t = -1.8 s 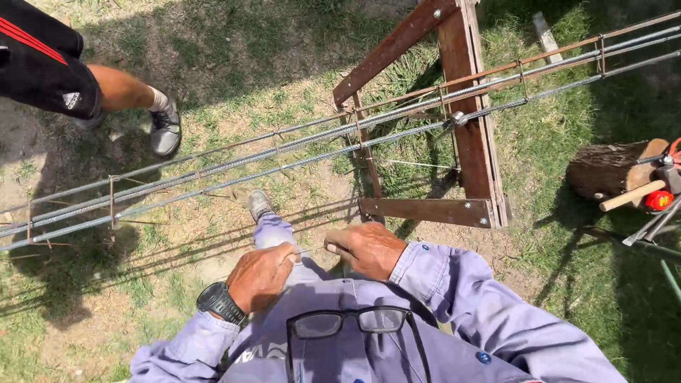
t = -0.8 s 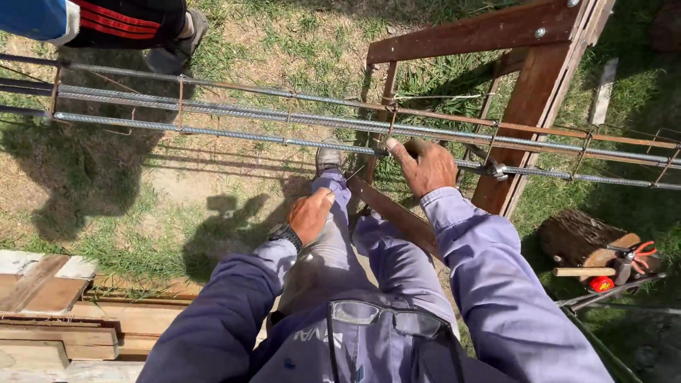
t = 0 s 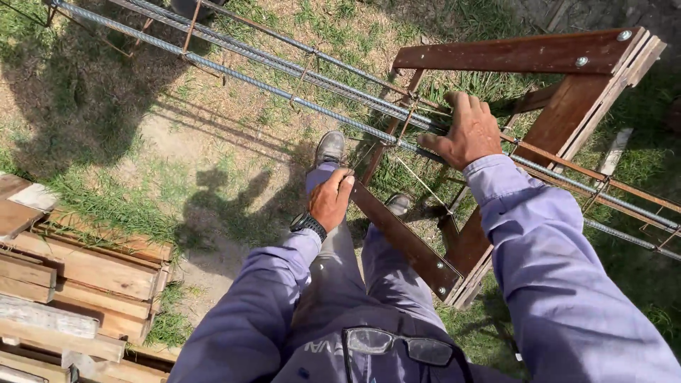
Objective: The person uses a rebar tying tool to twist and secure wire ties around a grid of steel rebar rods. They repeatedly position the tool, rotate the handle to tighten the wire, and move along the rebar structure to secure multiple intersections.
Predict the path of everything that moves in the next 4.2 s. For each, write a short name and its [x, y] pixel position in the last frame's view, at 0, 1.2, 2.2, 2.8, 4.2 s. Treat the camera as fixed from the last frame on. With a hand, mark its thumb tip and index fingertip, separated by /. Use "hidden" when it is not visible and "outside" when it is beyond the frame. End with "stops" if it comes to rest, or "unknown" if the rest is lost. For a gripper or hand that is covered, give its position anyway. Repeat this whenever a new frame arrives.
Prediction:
thin tie wire: [361, 161] [375, 152] [397, 153] [399, 146] [392, 156]
left hand: [348, 177]/[351, 171] [357, 168]/[366, 155] [388, 160]/[393, 144] [389, 156]/[393, 144] [383, 166]/[380, 160]
right hand: [423, 139]/[451, 104] [396, 136]/[400, 148] [398, 139]/[411, 140] [417, 130]/[413, 124] [390, 156]/[401, 151]

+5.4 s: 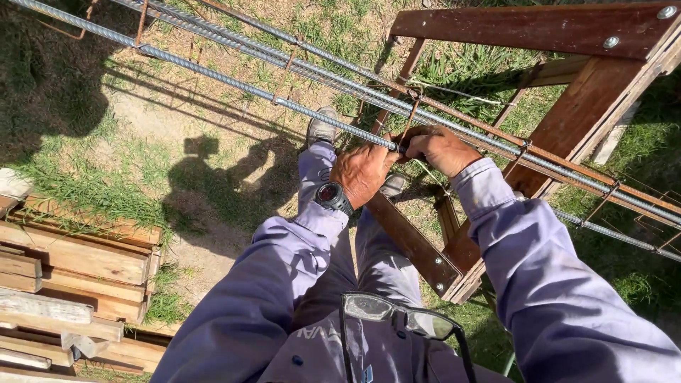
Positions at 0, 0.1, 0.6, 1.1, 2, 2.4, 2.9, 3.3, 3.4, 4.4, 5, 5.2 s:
thin tie wire: [399, 149] [398, 148] [396, 150] [392, 148] [382, 156] [379, 160] [384, 159] [382, 141] [383, 141] [388, 140] [379, 137] [391, 140]
left hand: [394, 156]/[390, 134] [395, 154]/[392, 133] [388, 154]/[393, 137] [385, 157]/[393, 143] [378, 174]/[378, 144] [384, 181]/[381, 162] [382, 182]/[371, 154] [391, 165]/[379, 154] [407, 162]/[391, 155] [381, 159]/[368, 162] [361, 160]/[352, 161] [368, 157]/[359, 166]
right hand: [401, 146]/[395, 142] [403, 142]/[397, 146] [405, 140]/[403, 149] [399, 175]/[397, 149] [381, 157]/[397, 154] [380, 152]/[397, 152] [386, 157]/[393, 159] [396, 146]/[403, 138] [390, 146]/[399, 133] [402, 151]/[404, 140] [399, 145]/[390, 142] [412, 159]/[420, 142]

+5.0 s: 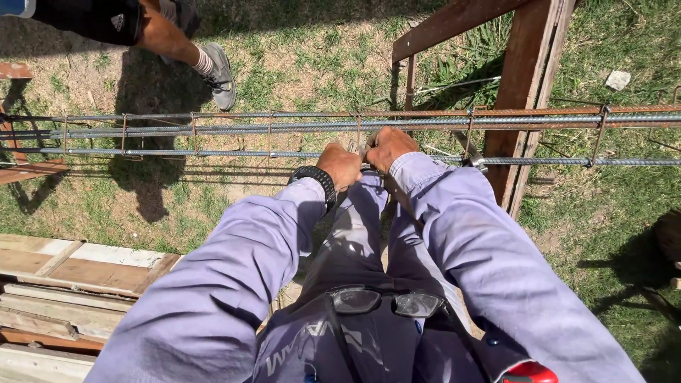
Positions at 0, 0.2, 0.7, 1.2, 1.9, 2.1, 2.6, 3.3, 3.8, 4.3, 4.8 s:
long steel tying pincers: [466, 147] [466, 147] [465, 160] [477, 180] [357, 235] [351, 233] [352, 224] [343, 226] stops
thin tie wire: [359, 148] [359, 147] [350, 154] [357, 148] [354, 154] [354, 156] [356, 155] [355, 156] [353, 157] [351, 155] [348, 158]
left hand: [356, 171]/[353, 174] [355, 167]/[351, 176] [351, 169]/[347, 175] [352, 157]/[343, 159] [356, 156]/[345, 160] [356, 165]/[350, 167] [355, 168]/[343, 171] [355, 170]/[345, 174] [353, 172]/[345, 173] [352, 174]/[342, 162] [349, 176]/[342, 163]
right hand: [365, 149]/[365, 149] [369, 155]/[375, 140] [476, 186]/[477, 153] [443, 218]/[437, 236] [352, 243]/[346, 222] [348, 242]/[343, 223] [343, 234]/[331, 222] [334, 258]/[314, 233] [330, 262]/[327, 225] [330, 254]/[325, 220] [333, 239]/[324, 237]

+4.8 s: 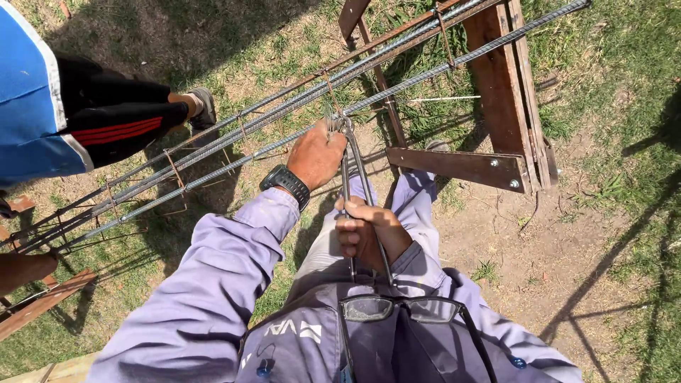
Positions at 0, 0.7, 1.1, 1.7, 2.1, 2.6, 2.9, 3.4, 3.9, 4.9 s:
long steel tying pincers: [356, 187] [369, 190] [366, 190] [370, 195] [371, 186] [369, 192] [403, 206] [492, 225] [551, 295] [429, 354]
thin tie wire: [332, 117] [334, 131] [342, 124] [348, 128] [341, 133] [351, 133] [358, 161] [386, 191] [456, 296] hidden
left hand: [340, 133]/[329, 127] [373, 136]/[371, 157] [369, 135]/[370, 154] [387, 156]/[376, 164] [378, 161]/[370, 167] [375, 146]/[375, 160] [397, 155]/[407, 176] [411, 191]/[430, 199] [455, 270]/[479, 292] outside
right hand: [351, 206]/[341, 208] [368, 228]/[376, 217] [360, 246]/[366, 245] [367, 244]/[375, 239] [376, 234]/[381, 235] [373, 242]/[386, 239] [417, 257]/[426, 251] [477, 285]/[470, 270] [513, 284]/[505, 260] [400, 333]/[409, 329]

